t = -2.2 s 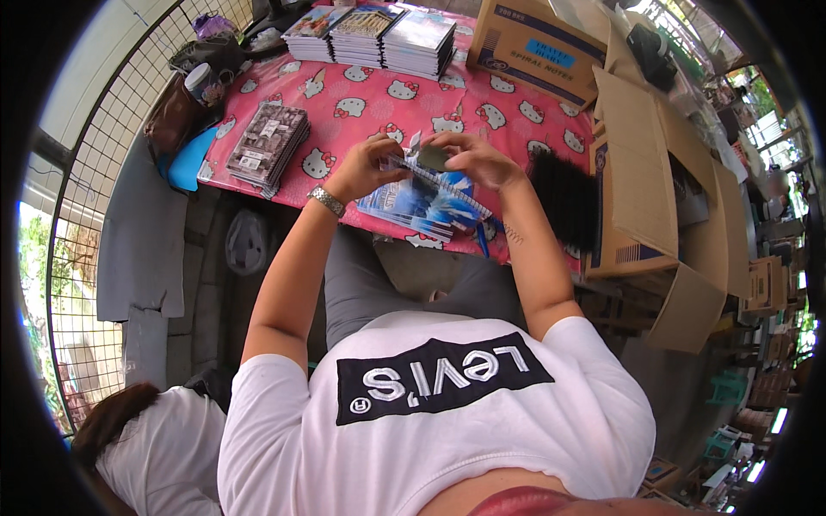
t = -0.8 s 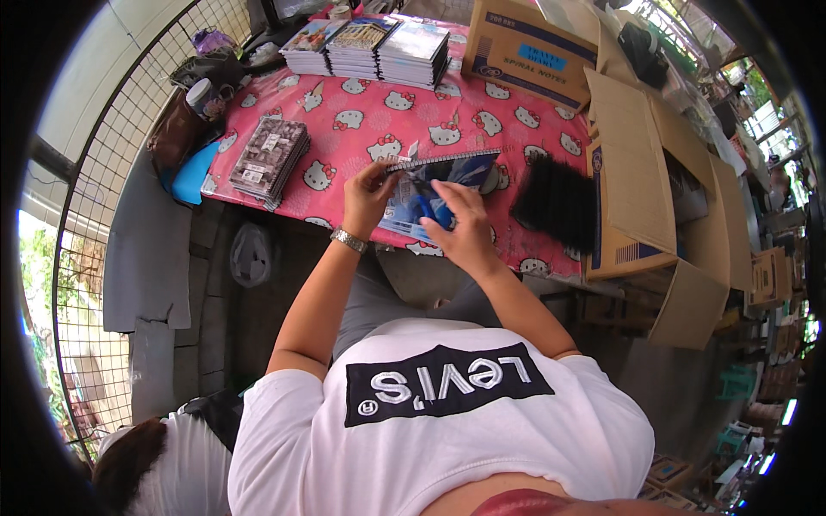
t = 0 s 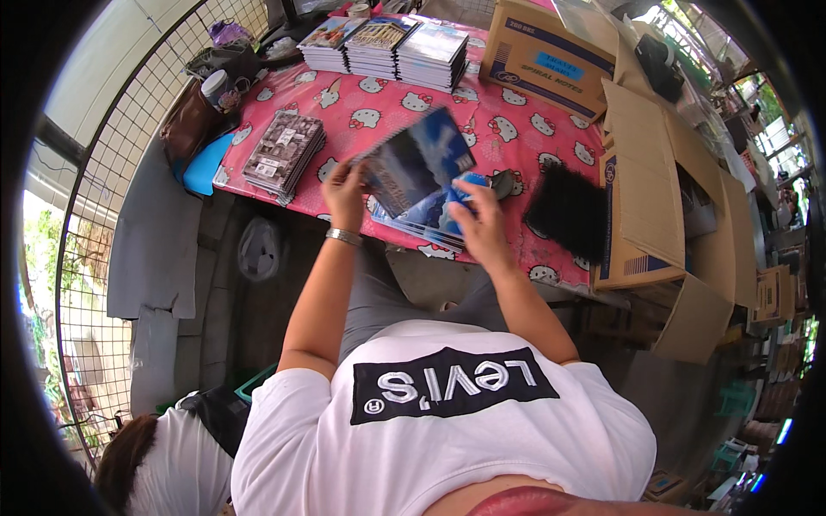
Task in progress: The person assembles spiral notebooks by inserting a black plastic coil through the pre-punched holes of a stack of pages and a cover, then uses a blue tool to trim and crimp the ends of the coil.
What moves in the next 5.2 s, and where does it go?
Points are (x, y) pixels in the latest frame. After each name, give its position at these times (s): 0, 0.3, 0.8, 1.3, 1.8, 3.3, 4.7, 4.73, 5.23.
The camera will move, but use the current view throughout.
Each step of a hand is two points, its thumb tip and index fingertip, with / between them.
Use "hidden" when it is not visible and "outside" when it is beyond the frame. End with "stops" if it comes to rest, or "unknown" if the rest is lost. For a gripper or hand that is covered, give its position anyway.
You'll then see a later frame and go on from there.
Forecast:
blue waterfall-cover notebook: (416, 161) (349, 179) (340, 180) stops
blue waterfall-cover notebook: (426, 217) (426, 217) (436, 186) (445, 185) (460, 177) (429, 196) (376, 215) (378, 215) (394, 206)
blue-handled pliers: (462, 191) (503, 225) (500, 236) stops
dark green rubber pad: (503, 184) (503, 184) (503, 184) (503, 184) (503, 184) (503, 184) (502, 202) (489, 202) (478, 205)
black spiral coil: (394, 134) (323, 170) hidden hidden hidden hidden hidden hidden hidden
black spiral coil: hidden hidden hidden hidden hidden (489, 199) hidden hidden (472, 217)
left hand: (362, 162)/(362, 155) (314, 191)/(307, 185) (365, 180)/(357, 162) (398, 176)/(381, 150) (459, 191)/(465, 186) (464, 209)/(478, 191) (470, 223)/(467, 199) (469, 222)/(466, 198) (464, 228)/(455, 202)
right hand: (453, 207)/(458, 185) (493, 218)/(509, 207) (473, 200)/(482, 201) (448, 205)/(467, 185) (563, 198)/(571, 196) (493, 209)/(492, 190) (510, 210)/(481, 191) (507, 211)/(479, 192) (500, 214)/(474, 198)

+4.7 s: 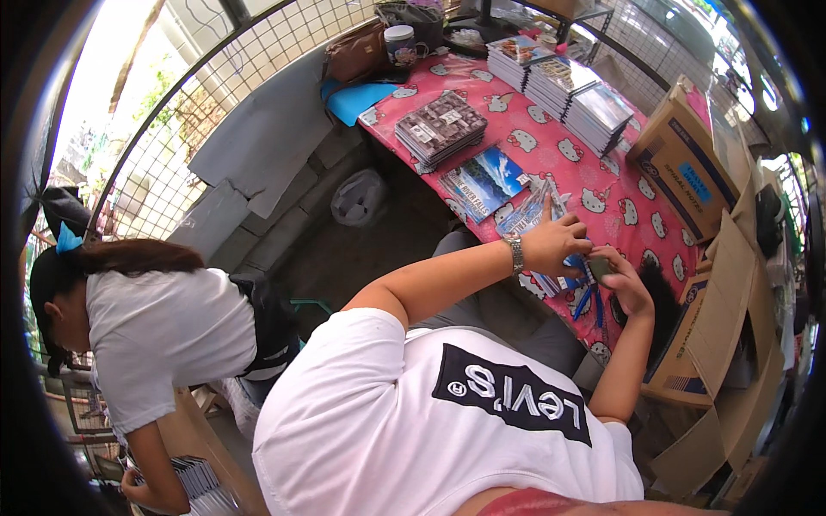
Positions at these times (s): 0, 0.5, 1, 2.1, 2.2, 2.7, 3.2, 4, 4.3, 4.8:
blue waterfall-cover notebook: (539, 226) (549, 229) (567, 241) (564, 257) (565, 257) (581, 238) (584, 227) (552, 200) (495, 180) (485, 182)
blue-handled pliers: (590, 297) (590, 297) (590, 297) (590, 297) (590, 297) (590, 297) (591, 298) (586, 272) (598, 307) (598, 318)
dark green rubber pad: (601, 267) (594, 263) (599, 251) (583, 227) (582, 224) (605, 241) (608, 262) stops
black spiral coil: hidden (581, 272) (572, 268) (558, 262) (559, 258) (580, 224) (583, 203) hidden hidden hidden
left hand: (575, 275)/(583, 254) (569, 277)/(574, 252) (557, 255)/(559, 229) (541, 228)/(544, 209) (541, 228)/(544, 208) (546, 209)/(545, 197) (539, 201)/(540, 195) (513, 156)/(523, 152) (500, 155)/(514, 149) (476, 188)/(478, 168)
right hand: (613, 281)/(597, 254) (606, 280)/(591, 257) (589, 258)/(576, 235) (574, 233)/(559, 212) (577, 233)/(563, 212) (585, 240)/(597, 230) (571, 295)/(590, 286) (551, 279)/(569, 253) (581, 307)/(598, 293) (649, 306)/(657, 307)

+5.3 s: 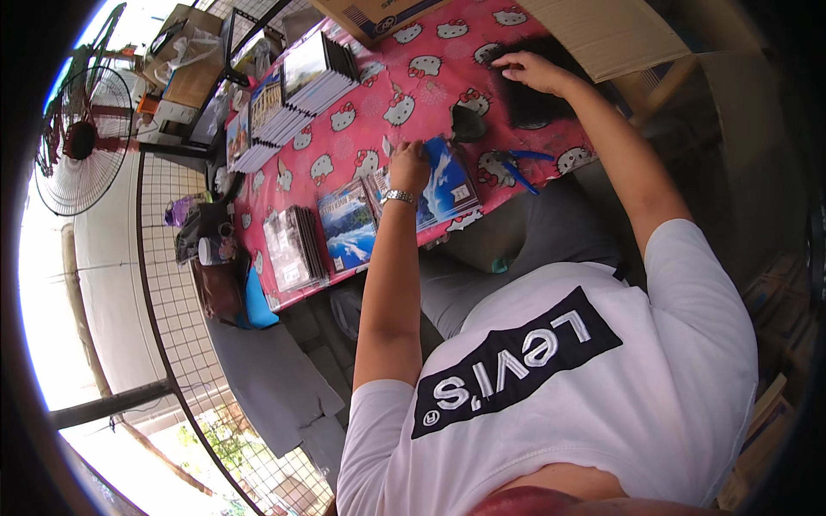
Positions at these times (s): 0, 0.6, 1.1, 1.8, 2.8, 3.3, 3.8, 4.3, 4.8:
blue waterfall-cover notebook: (432, 184) (488, 154) (506, 162) (492, 152) (475, 178) (472, 180) (452, 179) (438, 186) (436, 191)
dark green rubber pad: (467, 124) (467, 124) (467, 124) (465, 134) (462, 160) (462, 161) (426, 167) (421, 167) (409, 164)
black spiral coil: hidden (473, 157) (472, 172) (474, 171) (471, 183) (468, 185) (447, 181) (440, 185) (438, 186)
left hand: (420, 154)/(419, 141) (431, 176)/(435, 154) (439, 171)/(433, 161) (445, 180)/(441, 165) (450, 190)/(430, 177) (451, 190)/(423, 171) (421, 189)/(400, 173) (422, 193)/(399, 175) (415, 194)/(391, 179)
right hand: (503, 64)/(492, 61) (476, 144)/(458, 139) (470, 156)/(452, 154) (456, 143)/(445, 133) (477, 179)/(451, 170) (469, 174)/(433, 171) (440, 172)/(415, 168) (439, 176)/(416, 167) (413, 176)/(394, 173)

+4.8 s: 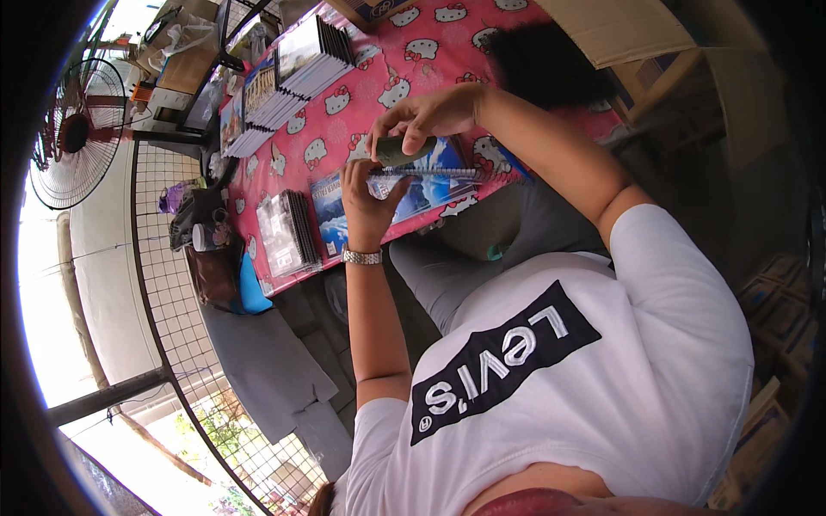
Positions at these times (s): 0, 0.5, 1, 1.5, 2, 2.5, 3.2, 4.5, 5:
blue waterfall-cover notebook: (421, 177) (424, 169) (421, 169) (415, 153) (400, 177) (399, 182) (412, 148) (352, 173) (343, 210)
blue-handled pliers: (508, 156) (508, 156) (508, 156) (508, 156) (508, 156) (508, 156) hidden (462, 147) (520, 158)
dark green rubber pad: (400, 150) (391, 154) (380, 147) (417, 126) (453, 107) stops
black spiral coil: (431, 172) (429, 166) (425, 168) (396, 145) (372, 179) (371, 180) (406, 126) (312, 171) hidden
left hand: (407, 180)/(383, 164) (382, 175)/(370, 164) (382, 171)/(370, 162) (371, 175)/(365, 172) (373, 186)/(367, 182) (374, 190)/(365, 185) (374, 184)/(368, 183) (317, 220)/(316, 215) (322, 244)/(318, 246)
right hand: (405, 162)/(386, 159) (399, 162)/(381, 160) (381, 148)/(368, 147) (414, 137)/(420, 126) (390, 177)/(381, 165) (377, 175)/(379, 167) (484, 131)/(483, 117) (470, 169)/(462, 142) (535, 49)/(546, 37)

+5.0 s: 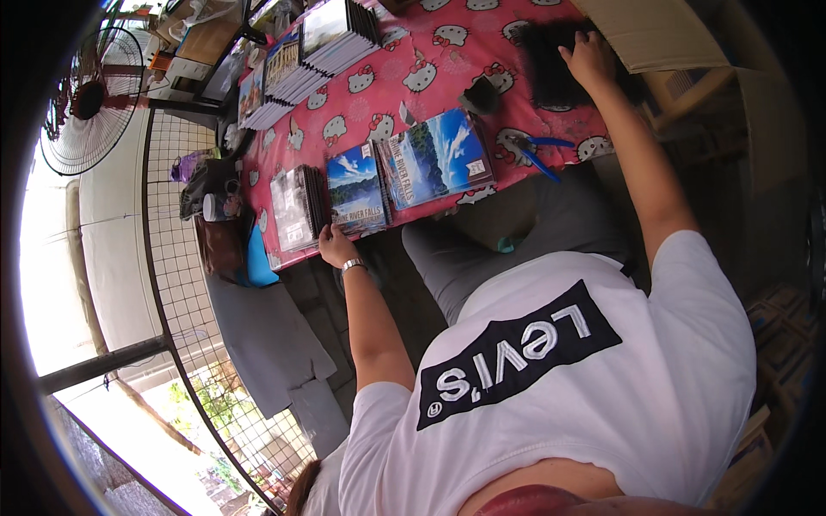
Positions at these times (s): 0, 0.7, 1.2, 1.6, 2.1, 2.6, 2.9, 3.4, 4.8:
blue waterfall-cover notebook: (432, 157) (461, 149) (530, 117) (526, 144) (492, 151) (451, 173) (423, 180) (419, 199) (388, 208)
dark green rubber pad: (481, 95) (481, 95) (481, 95) (481, 95) (481, 95) (467, 101) (499, 76) (497, 86) (460, 148)
black spiral coil: hidden hidden (480, 127) (483, 149) (471, 158) (474, 168) (465, 151) (472, 147) (467, 168)
left hand: (333, 224)/(328, 226) (434, 127)/(431, 115) (425, 154)/(430, 136) (444, 143)/(436, 134) (456, 164)/(451, 142) (453, 173)/(443, 159) (440, 165)/(421, 162) (442, 164)/(417, 157) (450, 176)/(430, 160)
right hand: (562, 47)/(575, 36) (576, 24)/(576, 14) (487, 93)/(473, 85) (471, 132)/(458, 125) (467, 156)/(462, 136) (468, 116)/(473, 97) (469, 122)/(468, 108) (474, 146)/(463, 138) (472, 160)/(437, 143)

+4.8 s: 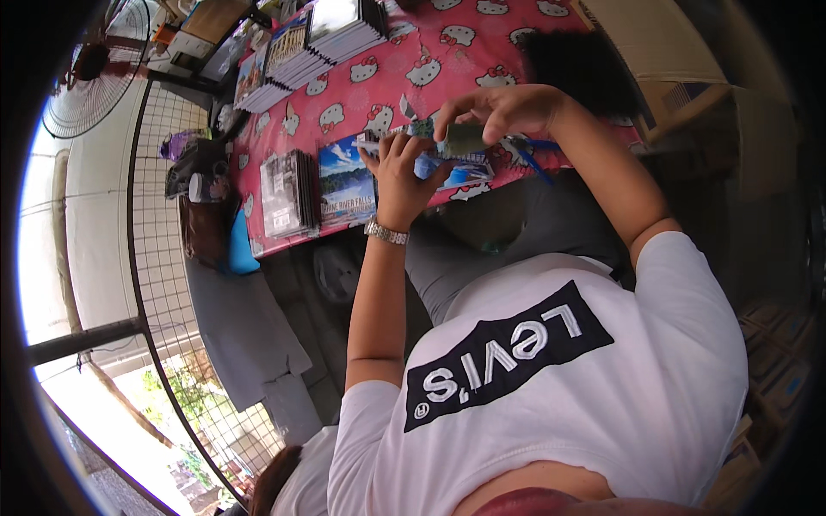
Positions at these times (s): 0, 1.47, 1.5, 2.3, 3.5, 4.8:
blue waterfall-cover notebook: (426, 155) (438, 161) (439, 160) (433, 131) (428, 108) (350, 177)
blue-handled pliers: (529, 154) (529, 154) (529, 154) (529, 154) (407, 170) (531, 152)
dark green rubber pad: (465, 138) (409, 135) (415, 136) (492, 86) stops
black spiral coil: (467, 161) (451, 157) (453, 153) (429, 109) (403, 103) hidden
left hand: (449, 167)/(431, 150) (403, 166)/(392, 153) (403, 164)/(391, 152) (387, 148)/(377, 144) (375, 162)/(372, 149) (348, 188)/(336, 168)
right hand: (476, 151)/(441, 132) (427, 145)/(395, 141) (427, 144)/(396, 140) (492, 97)/(491, 72) (408, 184)/(394, 152) (565, 61)/(570, 51)

